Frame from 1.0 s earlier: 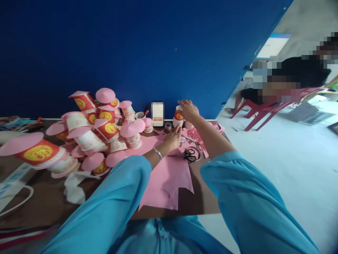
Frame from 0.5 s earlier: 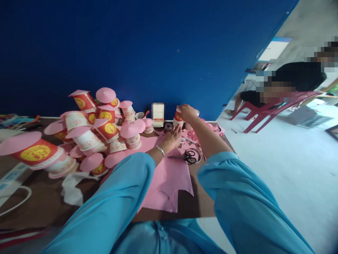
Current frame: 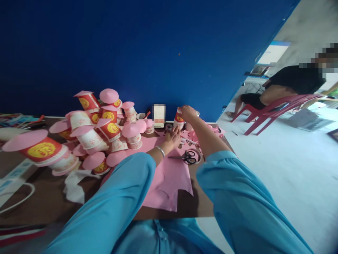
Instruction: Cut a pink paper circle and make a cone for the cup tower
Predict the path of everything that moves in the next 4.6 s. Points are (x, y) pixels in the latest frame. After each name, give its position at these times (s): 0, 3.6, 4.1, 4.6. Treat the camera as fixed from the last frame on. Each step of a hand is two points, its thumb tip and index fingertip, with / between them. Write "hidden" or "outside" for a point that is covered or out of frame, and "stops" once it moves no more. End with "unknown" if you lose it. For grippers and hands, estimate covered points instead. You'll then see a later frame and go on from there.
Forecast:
red paper cup with gold emblem: (180, 116) hidden hidden (158, 177)
left hand: (181, 138)/(180, 128) (176, 228)/(196, 224) (158, 150)/(158, 145) (151, 146)/(156, 153)

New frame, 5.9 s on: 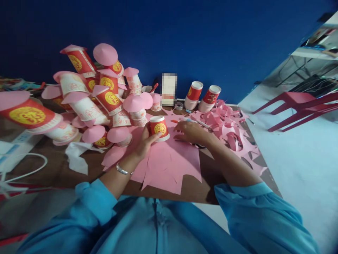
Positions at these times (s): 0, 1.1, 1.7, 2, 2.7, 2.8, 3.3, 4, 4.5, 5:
red paper cup with gold emblem: (159, 129) (163, 132) (166, 133) (166, 135) (163, 136) (163, 139) (160, 137) stops
left hand: (162, 131)/(158, 123) (167, 137)/(161, 126) (166, 140)/(160, 127) (167, 143)/(159, 124) (162, 141)/(156, 125) (160, 147)/(159, 134) (120, 148)/(114, 140) (117, 137)/(111, 128) (116, 140)/(113, 131) (119, 137)/(115, 129)
right hand: (175, 136)/(173, 132) (178, 129)/(173, 129) (174, 130)/(170, 128) (171, 127)/(169, 125) (173, 124)/(171, 118) (172, 126)/(170, 120) (168, 129)/(171, 119) (172, 131)/(174, 123) (174, 131)/(174, 125) (170, 121)/(170, 112)

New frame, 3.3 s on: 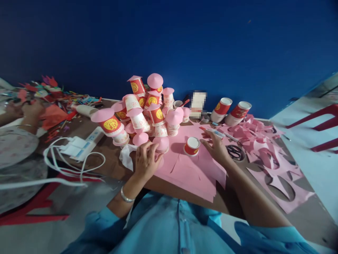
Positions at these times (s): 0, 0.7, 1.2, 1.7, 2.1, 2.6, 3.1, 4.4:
white floral cup with pink cone top: (178, 118) (178, 118) (178, 118) (178, 118) (179, 116) (180, 114) (200, 98) (191, 112)
left hand: (161, 152)/(158, 144) (156, 142)/(154, 135) (157, 145)/(157, 137) (163, 143)/(163, 136) (164, 145)/(164, 137) (164, 146)/(165, 139) (173, 145)/(170, 132) (176, 148)/(177, 137)
right hand: (200, 139)/(201, 130) (202, 141)/(203, 134) (203, 141)/(203, 136) (202, 132)/(201, 124) (181, 121)/(175, 107) (178, 117)/(170, 107) (201, 106)/(202, 91) (192, 122)/(195, 92)

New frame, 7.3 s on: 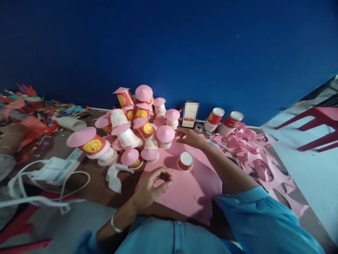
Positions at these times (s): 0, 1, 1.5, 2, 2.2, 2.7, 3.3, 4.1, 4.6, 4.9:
red cup with pink cone top: (146, 128) (146, 128) (146, 128) (146, 128) (146, 128) (147, 130) (152, 112) (158, 117) (160, 119) (162, 122)
left hand: (171, 182)/(171, 179) (150, 159)/(150, 153) (151, 161)/(151, 154) (145, 147)/(143, 139) (138, 134)/(143, 121) (144, 124)/(148, 125) (142, 112)/(150, 106) (157, 113)/(163, 113) (154, 116)/(166, 114) (152, 116)/(164, 108)
right hand: (177, 140)/(173, 132) (166, 142)/(170, 136) (167, 140)/(171, 136) (178, 142)/(175, 136) (184, 143)/(181, 138) (185, 148)/(182, 144) (185, 149)/(182, 146) stops

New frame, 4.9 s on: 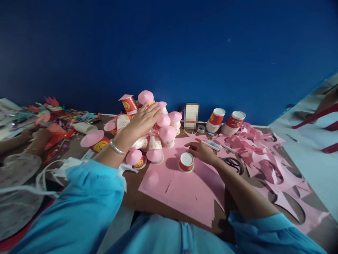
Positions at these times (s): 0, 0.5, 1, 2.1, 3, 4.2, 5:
white floral cup with pink cone top: (155, 142) (155, 142) (155, 142) (148, 124) (151, 148) (153, 136) (154, 135)
left hand: (153, 118)/(164, 111) (155, 156)/(161, 148) (170, 152)/(182, 150) (150, 127)/(134, 111) (152, 154)/(141, 137) (153, 146)/(139, 131) (155, 163)/(157, 163)
right hand: (187, 149)/(184, 147) (187, 146)/(184, 140) (189, 144)/(187, 140) (187, 146)/(185, 143) (182, 136)/(176, 131) unknown

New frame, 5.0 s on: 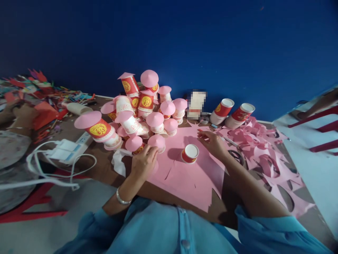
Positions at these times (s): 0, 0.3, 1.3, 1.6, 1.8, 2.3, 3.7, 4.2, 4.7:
red paper cup with gold emblem: (190, 154) (190, 154) (191, 154) (192, 157) (192, 157) (200, 159) (191, 153) (193, 158) (193, 158)
white marker with red cap: (209, 135) (209, 135) (209, 135) (209, 135) (209, 135) (209, 135) (207, 135) (196, 140) (199, 145)
left hand: (156, 151)/(158, 151) (152, 149)/(154, 149) (189, 161)/(190, 150) (171, 175)/(175, 165) (164, 175)/(166, 165) (199, 167)/(201, 150) (189, 150)/(192, 143) (188, 143)/(185, 136) (190, 146)/(190, 148)
right hand: (199, 138)/(197, 135) (199, 144)/(196, 141) (198, 151)/(194, 147) (197, 152)/(192, 147) (197, 153)/(191, 147) (198, 150)/(194, 145) (215, 140)/(212, 139) (204, 141)/(202, 141) (202, 144)/(200, 143)

